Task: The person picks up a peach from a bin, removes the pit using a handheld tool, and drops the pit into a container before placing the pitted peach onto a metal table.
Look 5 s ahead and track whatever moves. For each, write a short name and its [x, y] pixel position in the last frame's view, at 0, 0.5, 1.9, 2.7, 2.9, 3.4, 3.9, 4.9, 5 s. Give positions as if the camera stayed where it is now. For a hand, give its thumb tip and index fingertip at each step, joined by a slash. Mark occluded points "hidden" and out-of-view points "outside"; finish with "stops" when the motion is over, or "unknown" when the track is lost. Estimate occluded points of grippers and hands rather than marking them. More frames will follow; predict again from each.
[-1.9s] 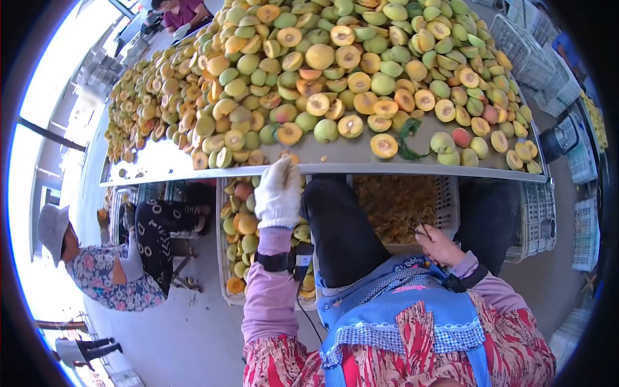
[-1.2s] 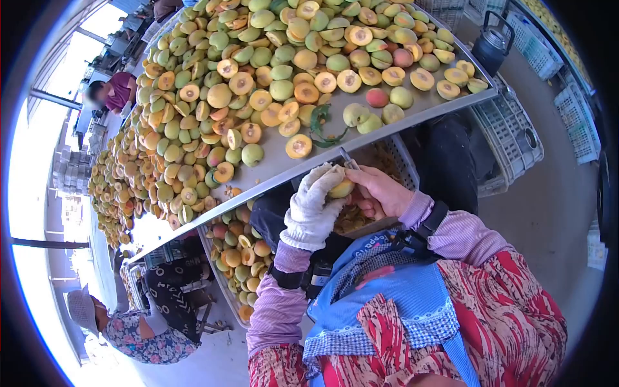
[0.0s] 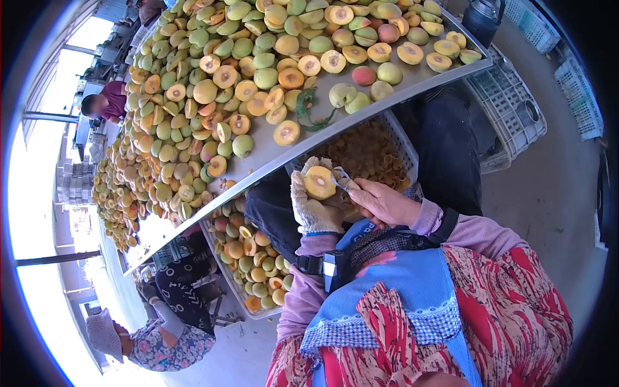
metal pitting tool: [344, 180] [328, 189] [331, 211] [352, 192] [352, 181] [328, 148] [324, 175] [320, 189] [322, 192]
yellow peach half: [319, 182] [320, 186] [321, 203] [252, 227] hidden hidden hidden hidden hidden
yellow peach half: [286, 133] [286, 133] [286, 133] [286, 133] [286, 133] [290, 137] [312, 176] [315, 179] [319, 185]
left hand: [293, 174]/[312, 161] [287, 177]/[316, 166] [315, 184]/[317, 179] [228, 211]/[238, 209] [231, 197]/[220, 197] [288, 132]/[283, 121] [285, 171]/[301, 152] [300, 160]/[308, 156] [305, 165]/[311, 160]
right hand: [351, 192]/[352, 202] [333, 199]/[335, 194] [330, 216]/[349, 231] [353, 200]/[362, 204] [354, 189]/[357, 178] [339, 160]/[339, 162] [334, 187]/[335, 185] [321, 194]/[334, 211] [323, 196]/[336, 213]

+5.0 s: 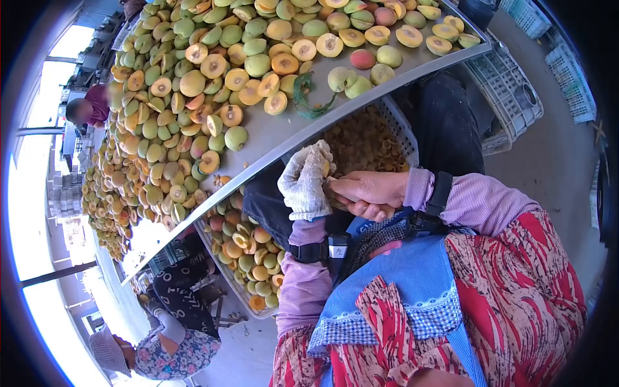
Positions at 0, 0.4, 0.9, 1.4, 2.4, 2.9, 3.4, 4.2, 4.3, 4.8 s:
metal pitting tool: [330, 182] [338, 181] [358, 173] [356, 169] [346, 166] [334, 175] [328, 168] [328, 187] stops
yellow peach half: [325, 174] [333, 173] [263, 192] hidden hidden hidden hidden hidden hidden hidden
yellow peach half: [276, 103] [276, 103] [276, 103] [279, 99] [328, 165] [321, 175] [318, 167] [320, 187] [323, 190] [317, 184]
left hand: [311, 153]/[316, 148] [319, 148]/[330, 146] [233, 180]/[244, 172] [283, 102]/[263, 104] [308, 162]/[316, 146] [293, 172]/[309, 153] [298, 159]/[298, 148] [280, 176]/[312, 169] [283, 168]/[322, 172] [286, 168]/[305, 160]
right hand: [332, 186]/[347, 204] [343, 194]/[347, 196] [365, 181]/[372, 172] [358, 168]/[364, 171] [356, 172]/[358, 181] [343, 189]/[345, 189] [335, 175]/[342, 196] [336, 194]/[335, 190] [339, 197]/[342, 194] [334, 192]/[344, 211]

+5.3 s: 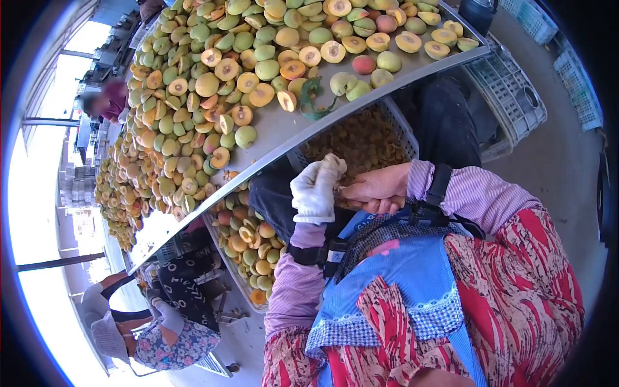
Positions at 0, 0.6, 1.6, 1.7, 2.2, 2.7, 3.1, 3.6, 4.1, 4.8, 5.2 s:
metal pitting tool: [340, 191] [361, 175] [320, 157] [321, 159] [313, 165] [320, 183] [333, 199] [342, 197] [350, 199] [341, 188] [358, 174]
green-skinned peach half: [246, 136] [246, 136] [312, 160] [313, 161] [306, 165] [311, 175] [323, 188] [335, 189] [339, 185] [336, 183] [335, 162]
left hand: [327, 158]/[337, 165] [226, 192]/[210, 192] [285, 152]/[299, 141] [288, 154]/[300, 142] [274, 157]/[283, 148] [293, 160]/[297, 154] [314, 169]/[318, 165] [325, 168]/[329, 166] [330, 166]/[335, 161] [322, 161]/[329, 162] [315, 137]/[327, 137]
right hand: [338, 194]/[359, 208] [361, 181]/[368, 182] [328, 166]/[327, 169] [329, 168]/[328, 171] [319, 176]/[326, 192] [325, 192]/[338, 208] [328, 198]/[351, 216] [344, 207]/[363, 216] [346, 194]/[362, 209] [343, 198]/[349, 195] [355, 180]/[359, 172]

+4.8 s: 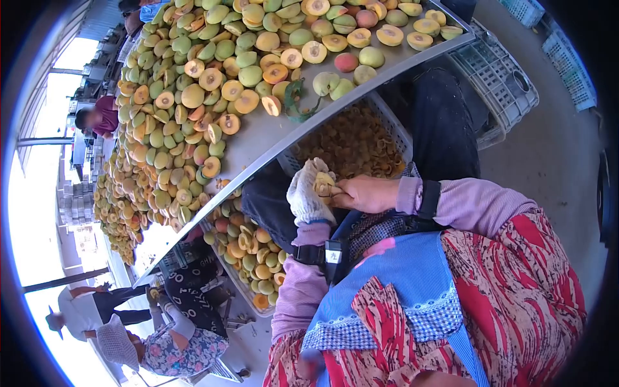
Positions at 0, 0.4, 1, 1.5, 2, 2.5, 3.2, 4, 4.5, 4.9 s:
metal pitting tool: [331, 190] [345, 175] [329, 175] [332, 181] [328, 194] [348, 170] [351, 168] [343, 154] [311, 161] [310, 173]
green-skinned peach half: [325, 185] [322, 164] [321, 172] [324, 174] [319, 178] [294, 171] hidden hidden hidden hidden
orange peach half: [229, 124] [229, 124] [229, 124] [229, 124] [229, 124] [229, 124] [226, 123] [270, 142] [300, 161] [300, 166]
left hand: [309, 164]/[316, 164] [300, 141]/[312, 140] [304, 151]/[311, 147] [313, 150]/[318, 151] [300, 160]/[310, 157] [264, 161]/[277, 153] [219, 123]/[206, 117] [245, 141]/[263, 131] [274, 160]/[288, 141] [268, 159]/[281, 146]
right hand: [333, 200]/[339, 195] [343, 181]/[346, 172] [337, 184]/[345, 177] [330, 184]/[343, 194] [329, 191]/[343, 208] [348, 185]/[356, 190] [352, 173]/[357, 174] [343, 163]/[349, 171] [321, 170]/[318, 166] [317, 180]/[319, 188]

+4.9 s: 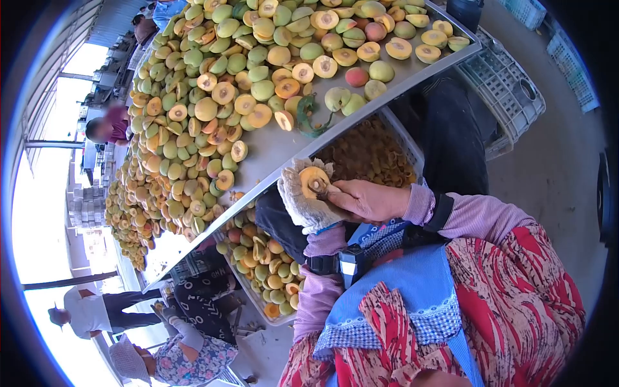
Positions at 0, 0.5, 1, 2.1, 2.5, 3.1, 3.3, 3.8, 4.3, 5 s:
metal pitting tool: [323, 190] [330, 196] [352, 207] [364, 174] [341, 172] [319, 187] [318, 187] [342, 202] [365, 185] [360, 176]
orange peach half: [313, 182] [323, 185] [337, 192] hidden hidden hidden hidden hidden hidden hidden
orange peach half: [284, 120] [284, 120] [284, 120] [288, 115] [280, 154] [309, 183] [309, 181] [331, 188] [284, 199] hidden
left hand: [282, 176]/[295, 163] [282, 169]/[313, 165] [319, 175]/[338, 175] [292, 114]/[277, 114] [257, 145]/[270, 135] [271, 182]/[297, 164] [270, 173]/[297, 161] [312, 166]/[326, 169] [256, 183]/[275, 180] [263, 111]/[245, 118]
right hand: [330, 197]/[332, 204] [334, 197]/[351, 215] [344, 200]/[364, 218] [361, 182]/[362, 180] [346, 177]/[350, 189] [325, 194]/[331, 194] [321, 192]/[331, 202] [339, 197]/[357, 213] [374, 196]/[378, 197] [358, 183]/[359, 184]

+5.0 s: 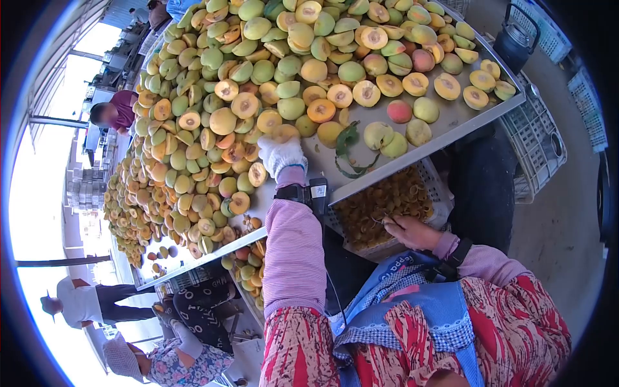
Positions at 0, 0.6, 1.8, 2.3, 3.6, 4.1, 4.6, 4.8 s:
metal pitting tool: [388, 219] [379, 214] [359, 253] [367, 253] [375, 237] [408, 229] [373, 233] [360, 253]
yellow peach half: [283, 134] [299, 143] [349, 253] [361, 249] [362, 230] [264, 298] hidden hidden
left hand: [292, 135]/[269, 139] [300, 142]/[289, 138] [306, 230]/[338, 224] [339, 228]/[350, 225] [339, 213]/[353, 212] [239, 296]/[247, 288] [276, 299]/[265, 295] [316, 279]/[308, 260]
right hand: [386, 228]/[385, 225] [382, 224]/[384, 233] [364, 267]/[367, 259] [370, 264]/[372, 260] [380, 250]/[389, 238] [408, 239]/[412, 228] [377, 243]/[380, 232] [363, 263]/[365, 251]

